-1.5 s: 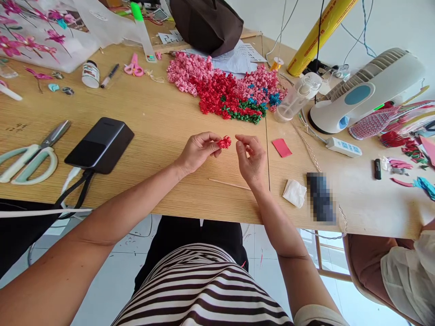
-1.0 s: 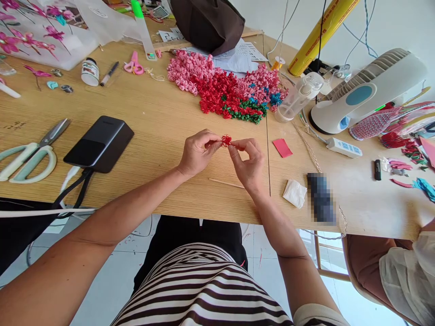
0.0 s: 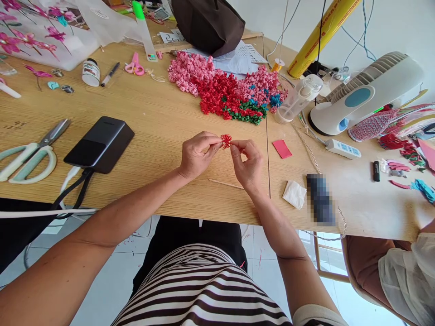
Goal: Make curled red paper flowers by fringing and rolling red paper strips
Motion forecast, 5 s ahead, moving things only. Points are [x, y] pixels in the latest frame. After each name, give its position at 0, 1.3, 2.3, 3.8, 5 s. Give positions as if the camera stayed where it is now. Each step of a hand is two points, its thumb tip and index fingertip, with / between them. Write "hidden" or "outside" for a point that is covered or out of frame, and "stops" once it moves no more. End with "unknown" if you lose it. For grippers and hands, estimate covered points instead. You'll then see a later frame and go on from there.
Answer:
small curled red paper flower: [226, 140] [217, 136] [226, 141] [221, 107] hidden
left hand: [223, 141]/[223, 145] [222, 138]/[216, 143] [223, 143]/[224, 145] [201, 131]/[205, 127] [200, 133]/[205, 130]
right hand: [233, 145]/[229, 145] [236, 146]/[229, 142] [234, 142]/[232, 142] [222, 111]/[219, 112] [221, 128]/[219, 130]

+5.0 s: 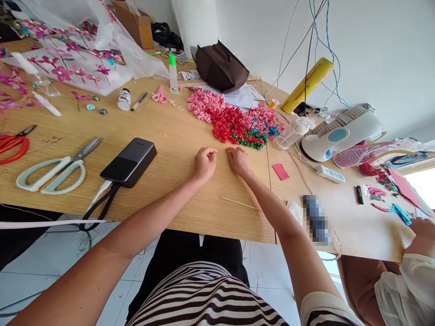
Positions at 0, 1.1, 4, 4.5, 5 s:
folded red paper piece: [281, 171] [279, 169] [225, 162] [226, 165] [222, 163]
large white-handled scissors: [65, 166] [65, 166] hidden [50, 149] [247, 151]
left hand: [212, 155]/[217, 153] [212, 155]/[216, 154] [232, 154]/[225, 162] [232, 157]/[225, 163] [229, 155]/[221, 156]
right hand: [229, 152]/[227, 153] [275, 171]/[278, 173] unknown

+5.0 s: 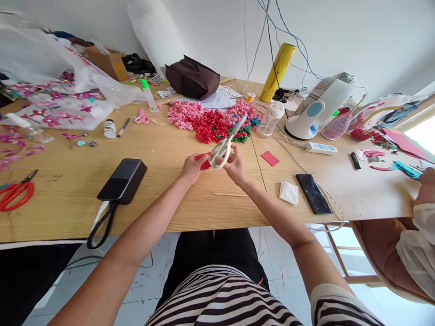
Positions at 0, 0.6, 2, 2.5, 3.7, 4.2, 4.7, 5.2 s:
folded red paper piece: [203, 161] [200, 151] stops
large white-handled scissors: [226, 145] [226, 168] [224, 173] stops
left hand: [210, 153]/[206, 156] [203, 145]/[197, 148] [204, 145]/[198, 150] stops
right hand: [210, 157]/[220, 145] [221, 167]/[218, 166] [216, 176]/[216, 172] stops

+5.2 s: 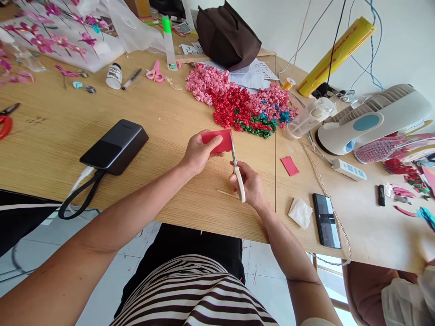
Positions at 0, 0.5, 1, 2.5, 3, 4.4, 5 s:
left hand: [227, 136]/[217, 138] [221, 129]/[211, 131] [224, 131]/[213, 134] [225, 133]/[215, 136] [226, 132]/[215, 137] [227, 137]/[217, 141] [224, 132]/[213, 136]

